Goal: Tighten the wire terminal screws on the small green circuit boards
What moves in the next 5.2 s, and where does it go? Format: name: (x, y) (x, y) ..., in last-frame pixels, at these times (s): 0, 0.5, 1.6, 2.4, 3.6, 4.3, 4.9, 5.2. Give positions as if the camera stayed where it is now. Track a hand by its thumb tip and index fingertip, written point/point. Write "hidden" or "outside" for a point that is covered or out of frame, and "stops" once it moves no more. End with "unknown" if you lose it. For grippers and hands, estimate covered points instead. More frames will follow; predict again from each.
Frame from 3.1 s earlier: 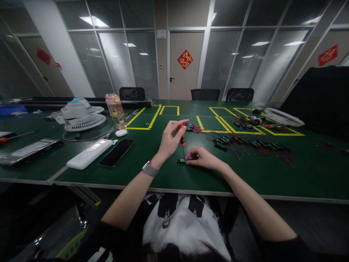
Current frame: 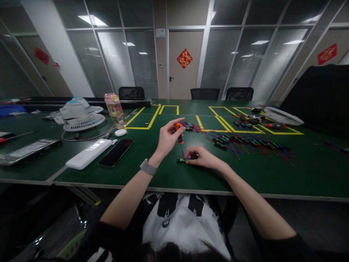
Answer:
orange and black screwdriver: (180, 138) (182, 137) (181, 137) hidden (181, 153) stops

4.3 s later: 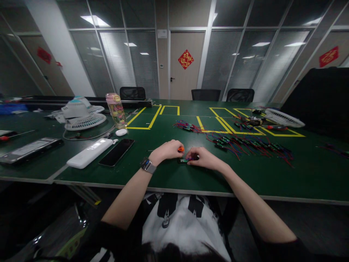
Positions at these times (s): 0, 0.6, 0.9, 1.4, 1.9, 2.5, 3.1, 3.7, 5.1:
small green circuit board with wires: (184, 161) (185, 160) (186, 159) (185, 160) (182, 161) (180, 158) (184, 154) (220, 149) (219, 149)
left hand: (182, 155)/(183, 155) (184, 161)/(183, 159) (183, 161)/(183, 159) (184, 159)/(182, 158) (181, 152)/(180, 149) (179, 153)/(179, 151) (179, 148)/(180, 147) (181, 148)/(181, 147) (182, 147)/(181, 145)
right hand: (188, 164)/(187, 161) (187, 162)/(187, 156) (187, 161)/(188, 156) (187, 162)/(187, 156) (188, 162)/(185, 146) (184, 161)/(182, 154) (187, 157)/(186, 154) (221, 151)/(222, 150) (183, 135)/(185, 129)

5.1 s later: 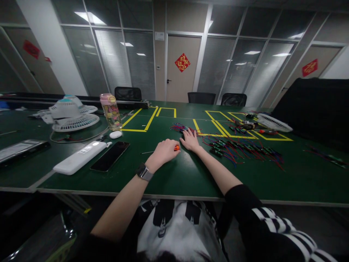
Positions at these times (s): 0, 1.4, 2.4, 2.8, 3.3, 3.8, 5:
orange and black screwdriver: (176, 148) (175, 141) (175, 142) (177, 141) (179, 142) (180, 142) (183, 141)
small green circuit board with wires: (185, 131) (180, 162) stops
left hand: (180, 151)/(179, 149) (170, 121)/(175, 133) (171, 121)/(176, 133) (183, 129)/(182, 130) (184, 132)/(184, 133) (184, 135)/(186, 131) (187, 140)/(189, 129)
right hand: (181, 138)/(183, 132) (184, 164)/(180, 159) (184, 164)/(181, 161) (184, 164)/(183, 164) (184, 164)/(182, 166) (184, 164)/(180, 166) (181, 161)/(181, 165)

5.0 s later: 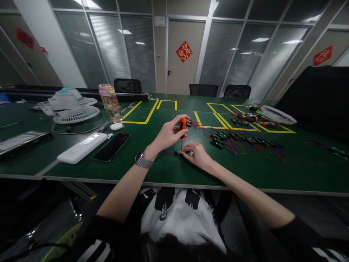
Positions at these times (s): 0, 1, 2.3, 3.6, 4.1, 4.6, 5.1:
left hand: (187, 131)/(190, 120) (188, 130)/(190, 117) (187, 123)/(188, 120) stops

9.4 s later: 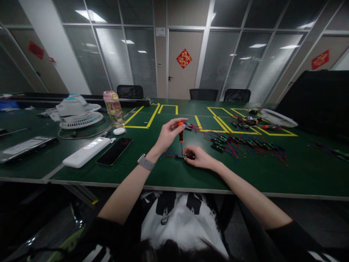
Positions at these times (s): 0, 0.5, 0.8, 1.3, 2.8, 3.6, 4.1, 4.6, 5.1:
white earbud case: (119, 131) (119, 131) (119, 131) (119, 131) (119, 131) (119, 131) (132, 127) (142, 125) (155, 130)
left hand: (185, 126)/(187, 119) (184, 125)/(189, 118) (189, 129)/(189, 122) (187, 127)/(190, 120) (188, 128)/(190, 121) (193, 130)/(195, 126) unknown
right hand: (186, 160)/(185, 157) (180, 157)/(182, 153) (182, 151)/(182, 146) (183, 160)/(182, 155) (186, 147)/(184, 144) (182, 140)/(183, 140) (184, 141)/(186, 142) (182, 141)/(182, 140) (178, 145)/(173, 143)

